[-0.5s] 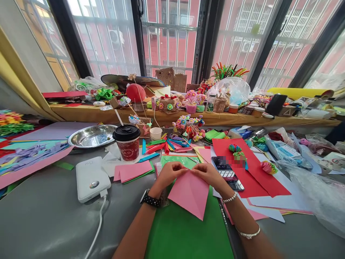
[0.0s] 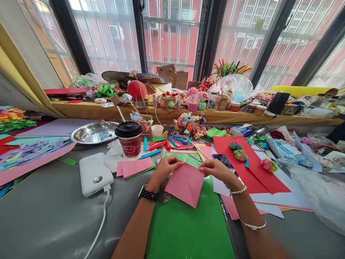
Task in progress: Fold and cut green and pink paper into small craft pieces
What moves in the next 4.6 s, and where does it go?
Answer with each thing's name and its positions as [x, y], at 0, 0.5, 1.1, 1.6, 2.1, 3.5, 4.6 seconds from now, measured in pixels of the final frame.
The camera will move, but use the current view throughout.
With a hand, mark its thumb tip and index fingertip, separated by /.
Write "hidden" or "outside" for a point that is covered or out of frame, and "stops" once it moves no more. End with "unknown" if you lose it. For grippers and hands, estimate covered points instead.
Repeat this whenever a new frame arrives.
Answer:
folded pink paper sheet: [185, 185] [188, 182] [186, 183] [190, 183] [193, 182] stops
left hand: [185, 162]/[182, 166] [187, 163]/[184, 167] [185, 162]/[182, 166] [186, 161]/[182, 165] [178, 155]/[179, 158] [179, 158]/[180, 159] [181, 162]/[182, 165]
right hand: [199, 170]/[197, 173] [201, 166]/[199, 168] [197, 167]/[195, 172] [195, 164]/[193, 167] [195, 166]/[195, 172] [196, 163]/[195, 167] [197, 163]/[196, 166]

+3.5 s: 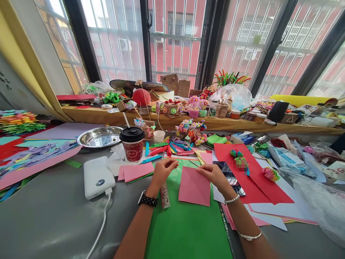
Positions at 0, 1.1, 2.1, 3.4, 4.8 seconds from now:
folded pink paper sheet: [195, 186] [194, 186] [193, 166] [191, 168] [199, 163]
left hand: [180, 164]/[181, 164] [182, 168]/[183, 170] [186, 168]/[184, 169] [189, 171]/[188, 174] [194, 160]/[194, 162]
right hand: [196, 169]/[195, 174] [198, 169]/[197, 173] [199, 165]/[197, 159] [197, 166]/[193, 169] [202, 159]/[199, 156]

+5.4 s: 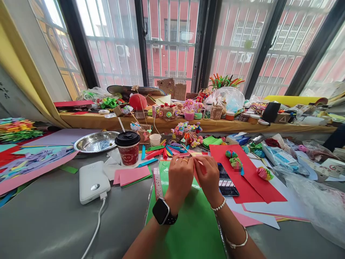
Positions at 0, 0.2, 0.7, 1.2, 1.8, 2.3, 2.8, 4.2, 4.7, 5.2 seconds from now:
folded pink paper sheet: [196, 169] [198, 168] [194, 170] [187, 179] [184, 202] [184, 206] [185, 205] [187, 205] [186, 204] [184, 206]
left hand: [192, 162]/[193, 163] [192, 162]/[194, 163] [187, 162]/[187, 166] [183, 164]/[183, 169] [184, 184]/[180, 188] [183, 185]/[180, 190] [185, 184]/[181, 189] [185, 185]/[184, 188] [186, 185]/[181, 190] [185, 192]/[179, 192]
right hand: [196, 162]/[193, 160] [197, 162]/[194, 160] [194, 163]/[190, 162] [190, 164]/[186, 165] [185, 181]/[186, 186] [186, 183]/[186, 188] [186, 182]/[187, 187] [188, 185]/[188, 187] [188, 184]/[187, 186] [190, 192]/[194, 194]

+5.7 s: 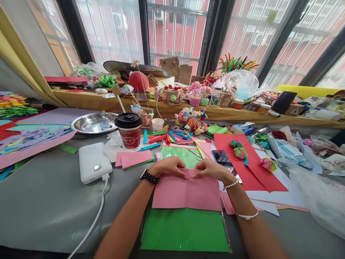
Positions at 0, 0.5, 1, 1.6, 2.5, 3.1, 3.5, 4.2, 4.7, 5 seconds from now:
folded pink paper sheet: [187, 190] [188, 189] [190, 188] [188, 177] [191, 148] [190, 150] stops
left hand: [188, 179]/[176, 173] [189, 178]/[177, 171] [190, 177]/[177, 169] [186, 167]/[174, 165] [180, 148]/[179, 145] [178, 146]/[176, 147] stops
right hand: [194, 178]/[198, 179] [195, 178]/[197, 178] [196, 178]/[197, 177] [198, 161]/[198, 157] [209, 147]/[207, 144] [206, 147]/[206, 147] [205, 148]/[205, 148] [205, 148]/[204, 148] [205, 149]/[205, 149] [204, 149]/[205, 151]

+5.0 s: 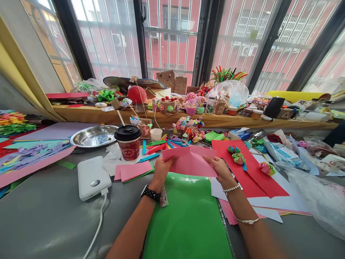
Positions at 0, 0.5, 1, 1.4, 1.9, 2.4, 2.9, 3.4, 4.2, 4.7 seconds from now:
folded pink paper sheet: [190, 160] [190, 161] [181, 146] [185, 155] [196, 153] [186, 211] [190, 197] [193, 164] [193, 162] [195, 173]
left hand: [177, 157]/[176, 155] [177, 157]/[176, 157] [171, 152]/[170, 150] [186, 160]/[184, 156] [189, 161]/[188, 157] [187, 179]/[186, 174] [182, 173]/[181, 174] [186, 157]/[186, 161] [188, 158]/[188, 161] [188, 162]/[185, 166]
right hand: [203, 157]/[204, 159] [203, 157]/[204, 158] [214, 150]/[203, 152] [201, 155]/[202, 154] [203, 154]/[202, 154] [184, 190]/[189, 191] [189, 177]/[189, 181] [195, 157]/[191, 156] [195, 156]/[190, 155] [194, 163]/[191, 164]

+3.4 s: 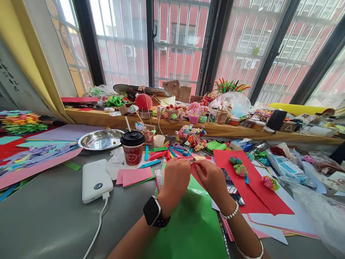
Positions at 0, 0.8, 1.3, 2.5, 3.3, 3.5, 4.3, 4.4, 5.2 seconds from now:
folded pink paper sheet: [195, 173] [194, 171] [196, 182] [185, 214] [186, 211] stops
left hand: [188, 165]/[188, 170] [190, 167]/[190, 169] [190, 171]/[187, 174] [184, 197]/[179, 199] [185, 194]/[182, 197] [187, 194]/[184, 197] [187, 193]/[187, 195] [187, 193]/[186, 195] [189, 196]/[178, 195]
right hand: [197, 165]/[193, 165] [197, 165]/[192, 164] [196, 172]/[193, 173] [190, 198]/[198, 200] [190, 197]/[198, 198] [191, 197]/[199, 197] stops

